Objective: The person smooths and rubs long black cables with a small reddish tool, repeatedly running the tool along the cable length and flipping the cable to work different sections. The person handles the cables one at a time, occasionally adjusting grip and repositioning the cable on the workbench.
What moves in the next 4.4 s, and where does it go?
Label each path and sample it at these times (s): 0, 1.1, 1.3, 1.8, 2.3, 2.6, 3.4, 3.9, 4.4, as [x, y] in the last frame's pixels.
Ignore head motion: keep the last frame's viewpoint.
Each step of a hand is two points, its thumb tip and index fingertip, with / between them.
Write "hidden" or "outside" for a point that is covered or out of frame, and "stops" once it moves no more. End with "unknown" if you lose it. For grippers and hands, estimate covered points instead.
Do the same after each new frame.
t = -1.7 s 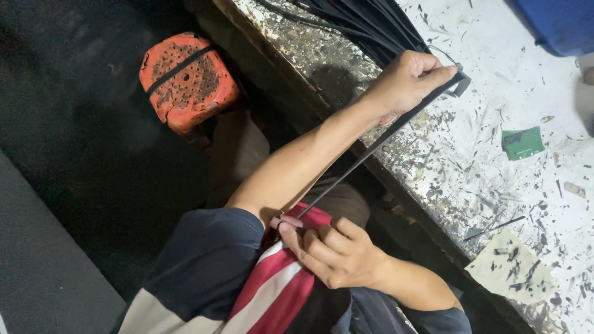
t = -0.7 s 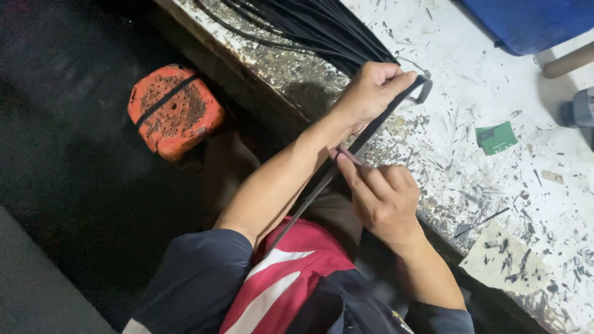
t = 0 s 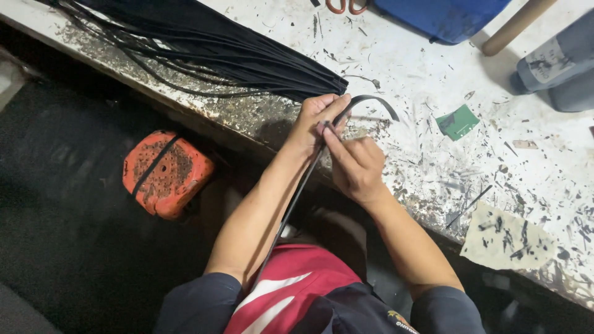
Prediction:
long flat black strap: [302, 186] [305, 175] [303, 176] [300, 174] [309, 166] [311, 157] [313, 152] [321, 144] [327, 128]
small reddish sanding stick: [329, 132] [390, 92] [340, 125] [321, 141] [349, 100] [363, 82] [285, 193] [299, 168] [317, 145]
left hand: [351, 97]/[349, 111] [345, 93]/[345, 107] [349, 84]/[343, 102] [318, 71]/[322, 90] [329, 121]/[329, 134] [328, 105]/[329, 123] [333, 104]/[330, 119] [339, 100]/[340, 115] [340, 95]/[340, 114]
right hand: [336, 146]/[324, 134] [373, 97]/[377, 101] [315, 144]/[325, 156] [309, 150]/[319, 174] [337, 110]/[337, 124] [351, 95]/[349, 87] [300, 207]/[287, 191] [311, 175]/[302, 165] [334, 150]/[321, 143]

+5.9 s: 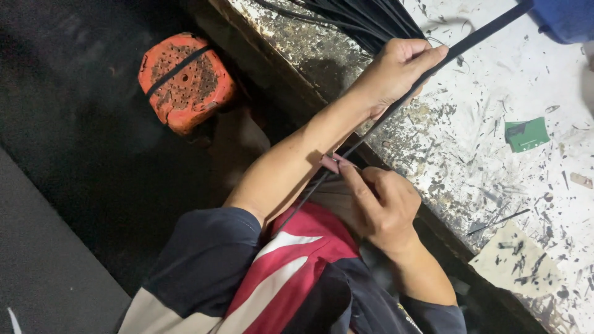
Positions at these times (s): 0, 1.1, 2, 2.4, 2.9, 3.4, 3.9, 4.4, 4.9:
long flat black strap: [399, 103] [398, 106] [407, 103] [412, 98] [411, 100] [408, 102] [410, 98] [421, 92] [422, 85]
small reddish sanding stick: [335, 164] [323, 179] [367, 141] [378, 131] [385, 130] [321, 190] [389, 122] [396, 115] [393, 110]
left hand: [444, 54]/[440, 72] [444, 56]/[441, 74] [452, 57]/[440, 79] [452, 58]/[439, 81] [456, 56]/[443, 80] [453, 55]/[440, 78] [450, 57]/[436, 81] [461, 59]/[444, 83] [453, 61]/[438, 83]
right hand: [345, 187]/[344, 164] [314, 188]/[332, 177] [389, 161]/[377, 137] [393, 150]/[384, 131] [402, 147]/[392, 129] [330, 202]/[319, 191] [402, 142]/[397, 125] [410, 129]/[402, 115] [408, 129]/[399, 113]

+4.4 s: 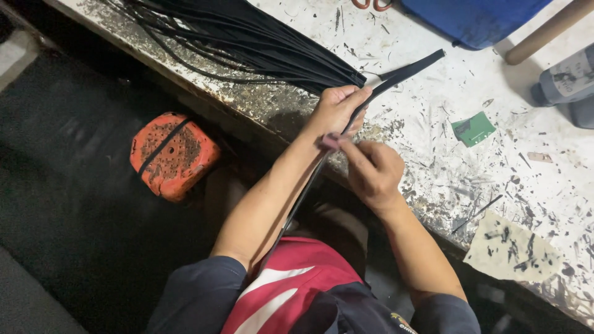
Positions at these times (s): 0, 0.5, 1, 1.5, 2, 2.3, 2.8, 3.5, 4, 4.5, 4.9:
long flat black strap: [353, 119] [353, 113] [362, 102] [356, 106] [355, 112] [370, 97] [357, 93] [368, 99] [374, 104] stops
small reddish sanding stick: [335, 142] [333, 138] [352, 114] [387, 94] [370, 105] [402, 69] [405, 55] [301, 175] [343, 129] [292, 203] [299, 186]
left hand: [373, 87]/[368, 108] [370, 90]/[365, 109] [367, 90]/[364, 105] [369, 85]/[364, 106] [365, 76]/[363, 94] [348, 116]/[354, 134] [343, 108]/[336, 127] [360, 98]/[355, 120] [364, 100]/[362, 119] [370, 104]/[361, 124] [372, 100]/[353, 119]
right hand: [351, 151]/[339, 140] [352, 150]/[337, 140] [367, 129]/[355, 117] [378, 109]/[374, 102] [353, 122]/[357, 139] [385, 82]/[385, 101] [402, 60]/[410, 34] [320, 187]/[301, 173] [357, 141]/[348, 130] [305, 216]/[299, 204] [308, 192]/[307, 190]

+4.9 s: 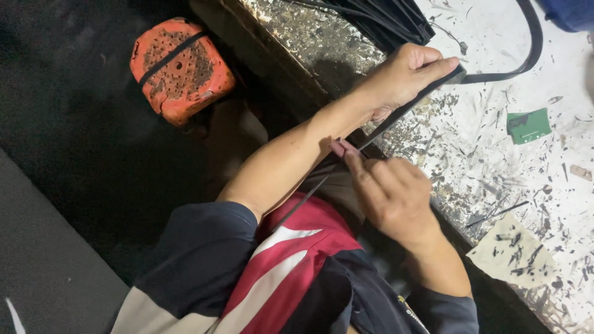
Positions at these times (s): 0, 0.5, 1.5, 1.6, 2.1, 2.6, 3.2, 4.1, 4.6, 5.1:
small reddish sanding stick: [345, 149] [301, 200] [346, 150] [322, 167] [364, 136] [383, 115] [437, 70] [367, 125] [343, 149] [283, 207]
left hand: [456, 64]/[420, 82] [461, 65]/[424, 82] [458, 57]/[423, 78] [450, 56]/[435, 79] [452, 57]/[437, 80] [452, 60]/[430, 85] [451, 62]/[439, 80] [451, 54]/[431, 79] [449, 61]/[430, 81] [455, 63]/[423, 81]
right hand: [353, 159]/[354, 158] [316, 215]/[321, 224] [353, 159]/[356, 156] [332, 185]/[330, 176] [377, 152]/[373, 142] [383, 136]/[381, 117] [427, 96]/[436, 80] [378, 147]/[368, 127] [356, 163]/[350, 149] [286, 231]/[292, 225]

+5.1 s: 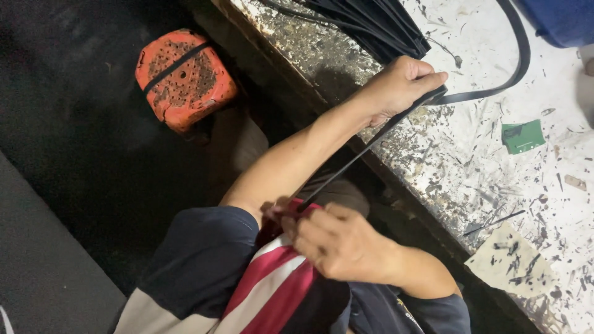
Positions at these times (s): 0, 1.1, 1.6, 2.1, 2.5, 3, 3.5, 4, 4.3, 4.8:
long flat black strap: [441, 91] [448, 87] [448, 87] [452, 76] [468, 57] [509, 22] [496, 9] [490, 1] outside outside
small reddish sanding stick: [283, 213] [347, 163] [392, 111] [445, 97] [442, 92] [484, 59] [394, 103] [359, 138] [399, 114] [433, 75]
left hand: [447, 77]/[418, 94] [449, 72]/[431, 95] [446, 73]/[429, 96] [445, 58]/[431, 80] [448, 42]/[442, 67] [411, 92]/[405, 110] [416, 77]/[404, 98] [411, 70]/[393, 99] [424, 39]/[409, 68] [390, 81]/[383, 105]
right hand: [286, 237]/[292, 231] [360, 179]/[353, 162] [395, 131]/[395, 117] [428, 114]/[431, 106] [417, 101]/[411, 123] [464, 60]/[448, 86] [396, 122]/[398, 103] [368, 171]/[362, 141] [373, 132]/[377, 126] [406, 82]/[401, 95]

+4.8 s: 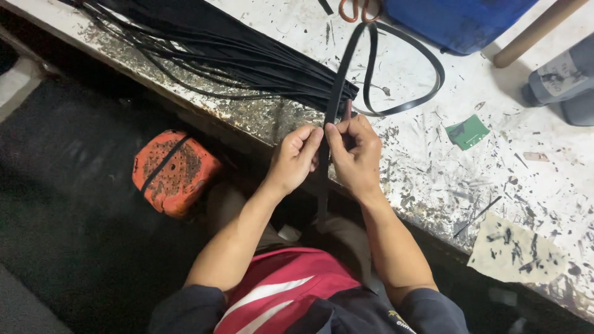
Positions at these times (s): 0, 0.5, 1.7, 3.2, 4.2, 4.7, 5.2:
long flat black strap: [369, 24] [332, 42] [360, 30] [360, 23] [367, 16] [347, 19] [343, 20]
small reddish sanding stick: [347, 115] [338, 130] [282, 168] [286, 170] [323, 89] [297, 128] [312, 115]
left hand: [320, 128]/[324, 147] [300, 117]/[307, 134] [299, 134]/[304, 149] [305, 123]/[308, 139] [300, 129]/[302, 147] [301, 131]/[305, 140] [306, 131]/[308, 148]
right hand: [329, 126]/[331, 136] [336, 126]/[351, 96] [305, 182]/[285, 170] [309, 180]/[289, 169] [325, 98]/[320, 86] [313, 140]/[295, 128] [332, 130]/[310, 112]

